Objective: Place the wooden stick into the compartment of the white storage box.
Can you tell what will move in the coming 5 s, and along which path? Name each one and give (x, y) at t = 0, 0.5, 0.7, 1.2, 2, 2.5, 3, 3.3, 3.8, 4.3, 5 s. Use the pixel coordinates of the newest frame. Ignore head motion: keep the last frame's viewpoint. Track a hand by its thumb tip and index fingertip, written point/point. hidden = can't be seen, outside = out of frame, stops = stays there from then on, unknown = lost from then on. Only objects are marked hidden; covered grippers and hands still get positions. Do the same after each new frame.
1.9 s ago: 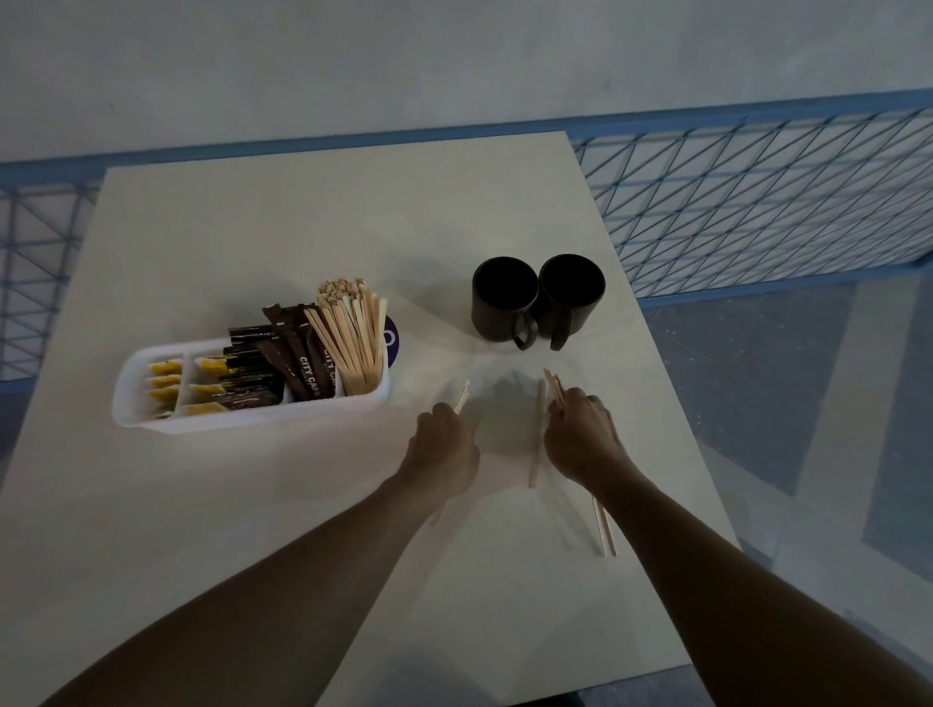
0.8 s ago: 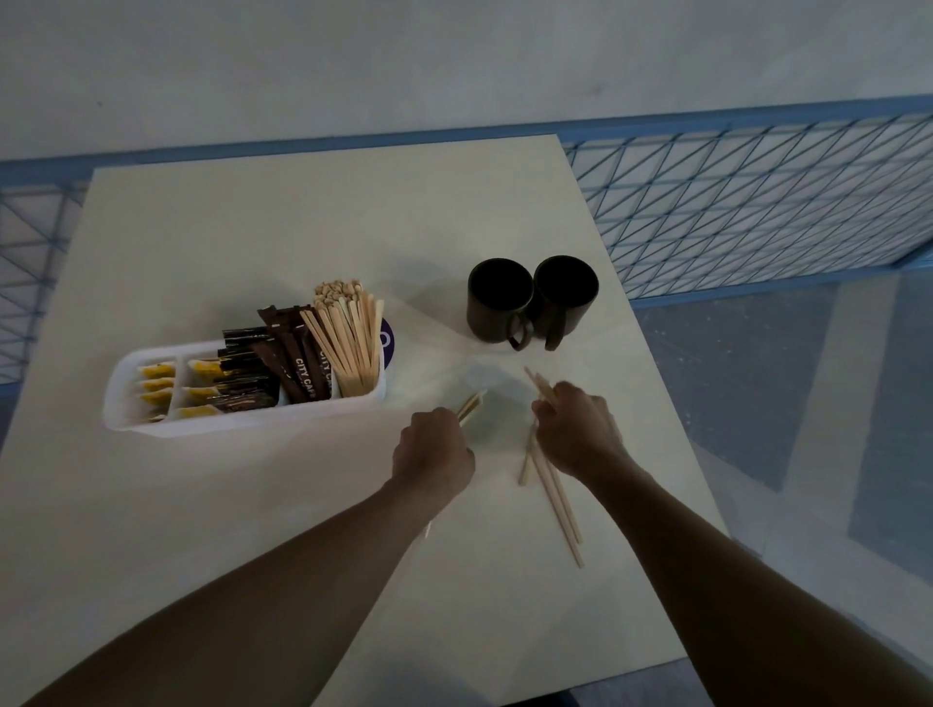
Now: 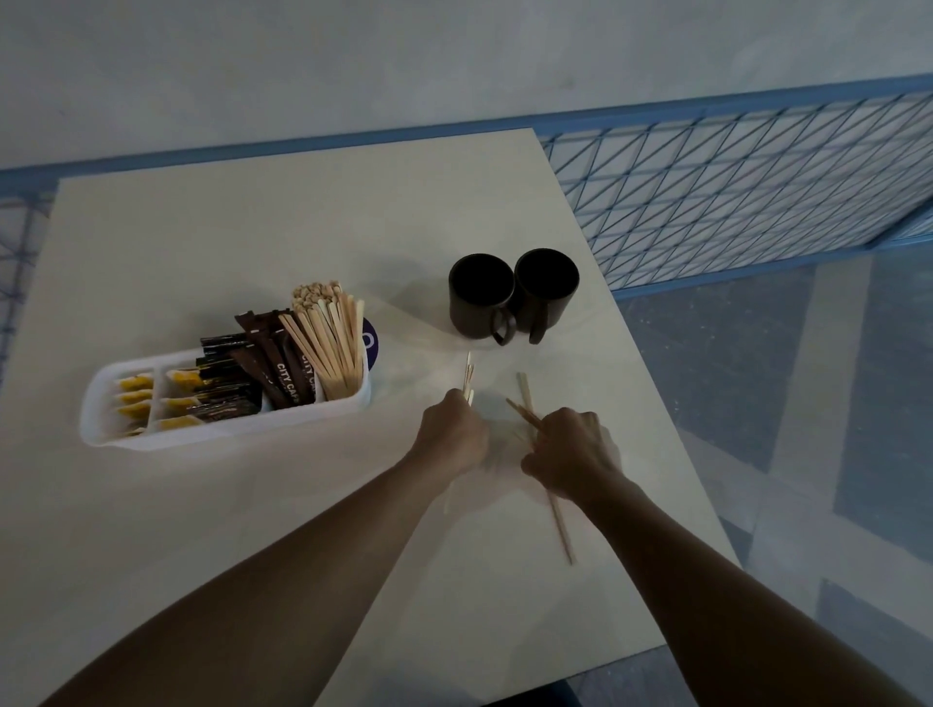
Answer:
bunch of wooden stir sticks: (461, 418) (477, 411) (490, 407) (496, 410) (474, 418) (473, 420) (472, 420) (466, 421) (457, 424) (427, 427) (373, 428)
bunch of wooden stir sticks: (551, 469) (565, 456) (586, 442) (586, 437) (581, 444) (577, 442) (573, 443) (570, 446) (565, 449) (524, 440) (485, 417)
left hand: (469, 408)/(463, 407) (493, 407)/(476, 404) (533, 405)/(492, 401) (511, 422)/(495, 409) (492, 433)/(476, 412) (492, 438)/(477, 420) (480, 432)/(472, 410) (476, 436)/(464, 414) (467, 439)/(457, 420) (451, 435)/(430, 429) (392, 437)/(383, 437)
right hand: (529, 460)/(540, 447) (549, 443)/(557, 453) (566, 415)/(570, 436) (567, 403)/(565, 421) (558, 404)/(557, 425) (555, 403)/(556, 425) (552, 406)/(551, 425) (546, 406)/(546, 428) (540, 408)/(540, 431) (500, 413)/(506, 427) (466, 433)/(476, 416)

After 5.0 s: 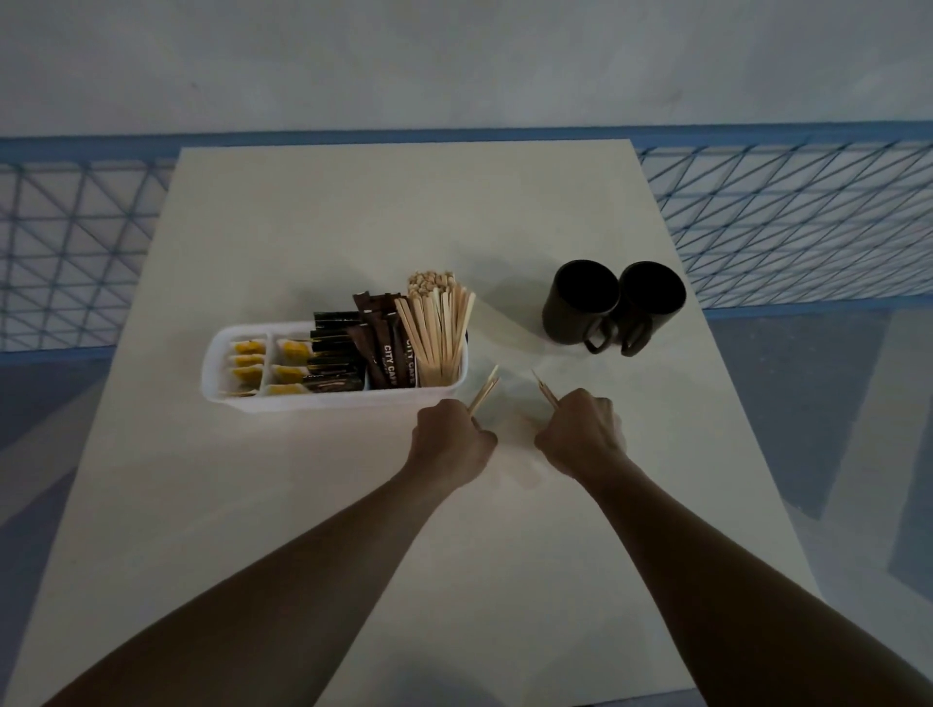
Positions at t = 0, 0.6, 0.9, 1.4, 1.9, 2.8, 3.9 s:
bunch of wooden stir sticks: (465, 418) (481, 390) (468, 333) (424, 297) (420, 312) hidden hidden
bunch of wooden stir sticks: (573, 423) (551, 391) (525, 329) (469, 293) (452, 322) hidden hidden
left hand: (484, 430)/(471, 429) (490, 377)/(507, 394) (476, 314)/(495, 328) (436, 292)/(437, 283) (425, 304)/(430, 311) (403, 304)/(398, 279) (418, 284)/(410, 257)
right hand: (553, 437)/(561, 420) (536, 373)/(523, 387) (514, 308)/(499, 314) (466, 285)/(453, 276) (442, 303)/(436, 310) (427, 304)/(463, 261) (440, 307)/(434, 266)

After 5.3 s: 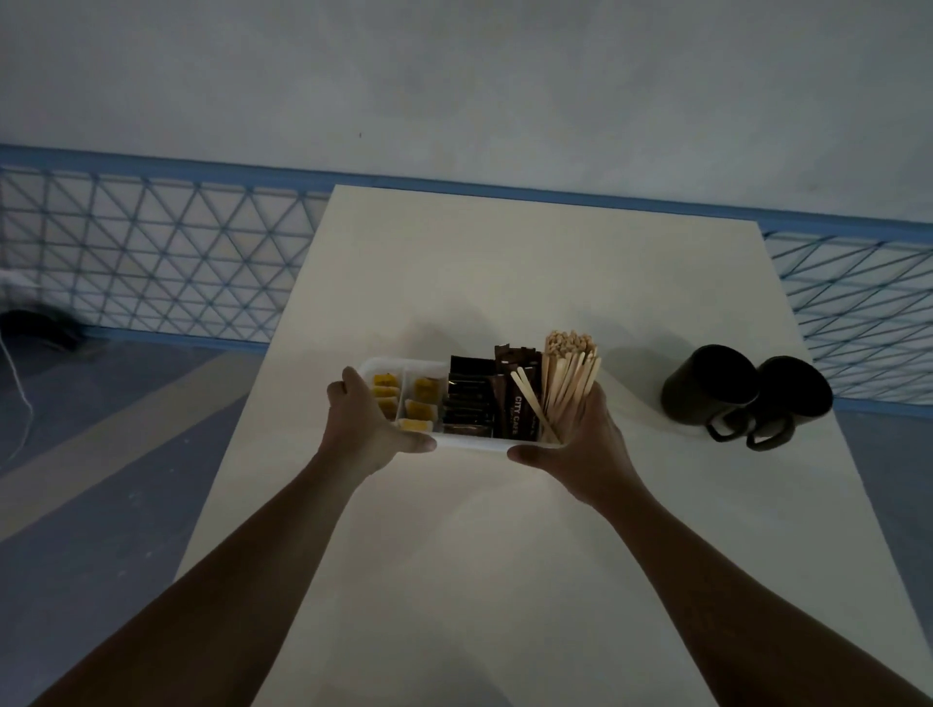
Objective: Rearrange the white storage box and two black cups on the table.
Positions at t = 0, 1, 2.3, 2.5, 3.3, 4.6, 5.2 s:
white storage box: (466, 410) (441, 240) (441, 232) stops
black cup: (709, 386) (709, 386) (709, 386) (709, 386) (720, 384) (616, 272) (587, 230)
black cup: (786, 398) (786, 398) (786, 398) (786, 398) (786, 398) (699, 292) (658, 237)
left hand: (436, 444)/(364, 377) (410, 260)/(358, 219) (433, 271)/(422, 277) (498, 306)/(490, 313) (758, 431)/(758, 435) (626, 295)/(631, 311) (590, 250)/(595, 259)
right hand: (508, 451)/(567, 382) (474, 264)/(527, 221) (527, 286)/(539, 279) (560, 323)/(563, 319) (797, 432)/(801, 447) (711, 317)/(693, 329) (665, 258)/(652, 273)

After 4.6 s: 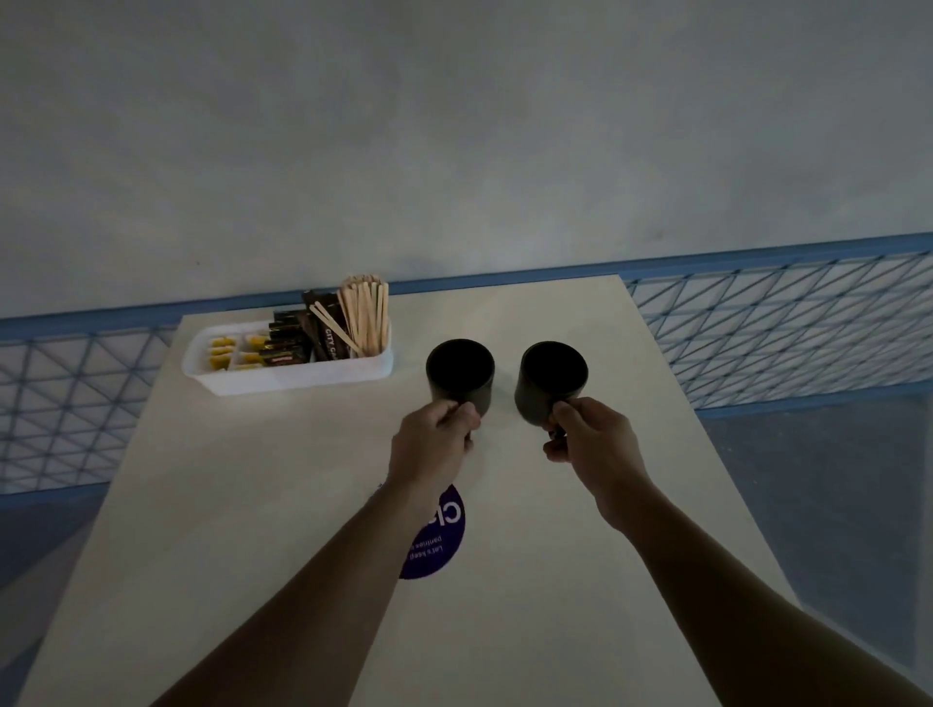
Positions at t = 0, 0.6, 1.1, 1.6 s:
black cup: (461, 378) (433, 330) stops
black cup: (550, 382) (507, 325) stops
left hand: (469, 406)/(480, 420) (439, 353)/(448, 358) (439, 352)/(445, 357) (425, 370)/(414, 372)
right hand: (563, 409)/(549, 426) (517, 345)/(509, 362) (515, 345)/(506, 358) (516, 362)/(521, 368)

